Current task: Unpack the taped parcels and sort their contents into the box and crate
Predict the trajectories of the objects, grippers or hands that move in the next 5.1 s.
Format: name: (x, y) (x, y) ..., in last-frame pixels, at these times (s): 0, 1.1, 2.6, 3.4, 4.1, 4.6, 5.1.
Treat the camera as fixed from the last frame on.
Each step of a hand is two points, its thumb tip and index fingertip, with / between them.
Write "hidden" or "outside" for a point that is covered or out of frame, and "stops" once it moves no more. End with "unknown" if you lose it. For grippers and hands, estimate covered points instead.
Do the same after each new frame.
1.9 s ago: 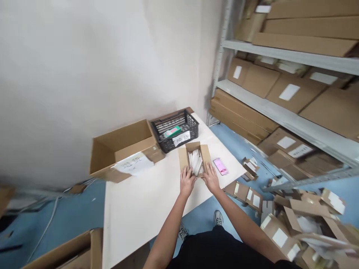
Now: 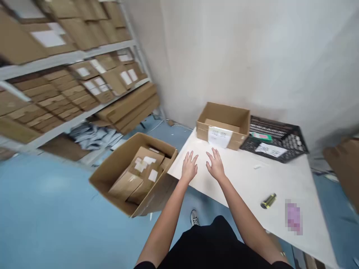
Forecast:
taped cardboard parcel with white labels: (145, 164) (114, 176) (185, 143) (225, 156) (236, 160) (248, 168) (253, 171)
yellow and black utility knife: (269, 201) (269, 201) (269, 201) (269, 201) (269, 201) (266, 196) (271, 186)
left hand: (195, 165)/(198, 156) (125, 188)/(119, 183) (186, 159)/(181, 152) (220, 173)/(218, 161) (227, 163)/(235, 147) (232, 170)/(231, 152) (235, 175)/(232, 155)
right hand: (208, 162)/(206, 153) (133, 170)/(127, 165) (200, 157)/(198, 149) (229, 181)/(232, 169) (236, 175)/(241, 168) (267, 197)/(270, 198) (266, 182)/(269, 184)

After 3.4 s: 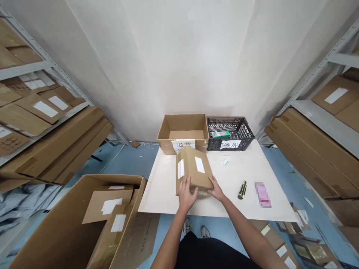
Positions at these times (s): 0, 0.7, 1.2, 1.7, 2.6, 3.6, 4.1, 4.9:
taped cardboard parcel with white labels: (194, 170) (205, 171) (214, 174) (218, 176) (212, 180) (213, 179) (211, 178) (212, 173)
yellow and black utility knife: (242, 190) (242, 190) (242, 187) (243, 177) (205, 163) (247, 198) (234, 170) (239, 178)
left hand: (195, 188)/(190, 176) (199, 174)/(202, 155) (206, 179)/(200, 161) (210, 183)/(202, 163) (211, 185)/(203, 165) (209, 182)/(205, 165) (210, 185)/(200, 171) (212, 179)/(209, 169)
right hand: (207, 190)/(207, 176) (211, 182)/(214, 172) (244, 189)/(246, 187) (238, 176)/(241, 175) (210, 171)/(206, 162) (247, 206)/(246, 194) (229, 173)/(237, 167) (240, 179)/(238, 174)

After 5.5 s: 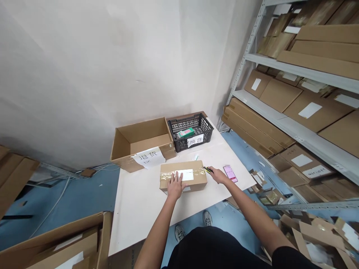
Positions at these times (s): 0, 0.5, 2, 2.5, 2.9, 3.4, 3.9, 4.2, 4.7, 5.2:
yellow and black utility knife: (209, 171) (213, 177) (199, 161) (204, 162) (214, 167) (210, 166) (212, 169) (215, 171) (223, 183) (213, 169)
left hand: (186, 183)/(182, 174) (186, 184)/(182, 175) (179, 196)/(181, 177) (185, 188)/(186, 169) (204, 178)/(192, 169) (204, 180)/(193, 171) (203, 180)/(193, 172) (203, 180)/(194, 172) (202, 179)/(194, 170) (187, 179)/(175, 174)
right hand: (210, 173)/(208, 169) (212, 179)/(210, 174) (191, 171)/(198, 157) (201, 165)/(203, 158) (216, 169)/(213, 163) (213, 170)/(208, 165) (216, 173)/(210, 168) (218, 174)/(212, 170) (221, 179)/(223, 182) (207, 172)/(211, 170)

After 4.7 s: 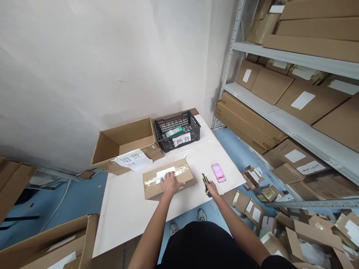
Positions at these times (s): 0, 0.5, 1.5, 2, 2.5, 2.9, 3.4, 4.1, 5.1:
taped cardboard parcel with white labels: (168, 178) (169, 179) (150, 195) (131, 197) (128, 206) (130, 206) (130, 204) (137, 194) (143, 187)
yellow and black utility knife: (206, 185) (196, 170) (169, 185) (151, 189) (135, 198) (121, 185) (127, 192) (164, 188) (170, 175)
left hand: (183, 181)/(175, 172) (166, 182)/(155, 177) (143, 205)/(136, 200) unknown
right hand: (204, 180)/(206, 183) (188, 174)/(195, 171) (166, 183)/(169, 185) (145, 188)/(150, 187) (128, 202)/(135, 199) (121, 187)/(122, 181) (128, 200)/(128, 191) (157, 194)/(167, 183) (172, 177)/(170, 173)

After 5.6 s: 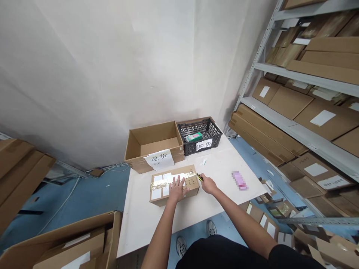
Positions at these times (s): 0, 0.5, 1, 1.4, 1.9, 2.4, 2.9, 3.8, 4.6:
taped cardboard parcel with white labels: (174, 185) (174, 185) (174, 185) (175, 182) (187, 181) (191, 178) (192, 178) stops
yellow and black utility knife: (200, 178) (203, 183) (202, 182) (199, 176) (201, 166) (204, 157) (219, 178) (222, 180) (224, 179)
right hand: (202, 182)/(200, 177) (203, 185)/(201, 181) (205, 187)/(202, 182) (192, 183)/(200, 173) (196, 171)/(202, 162) (200, 164)/(204, 155) (219, 176)/(218, 169) (224, 179)/(221, 174) (224, 178)/(223, 174)

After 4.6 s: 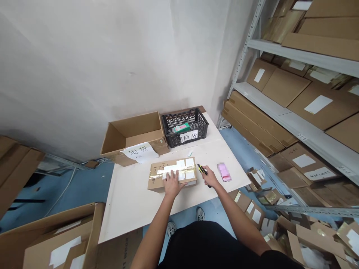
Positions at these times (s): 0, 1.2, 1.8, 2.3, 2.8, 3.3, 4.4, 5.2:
taped cardboard parcel with white labels: (172, 174) (167, 174) (159, 177) (160, 179) (163, 180) (160, 184) (161, 186) (153, 187)
yellow and black utility knife: (204, 173) (209, 184) (206, 175) stops
left hand: (186, 181)/(177, 170) (181, 178)/(171, 170) (167, 178)/(161, 172) (149, 186)/(143, 171) (148, 180)/(150, 184) (142, 187)/(144, 191) (148, 217)/(153, 204) (149, 215)/(149, 216)
right hand: (202, 173)/(201, 169) (207, 181)/(209, 182) (204, 176)/(207, 171) (171, 173)/(178, 162) (173, 167)/(183, 158) unknown

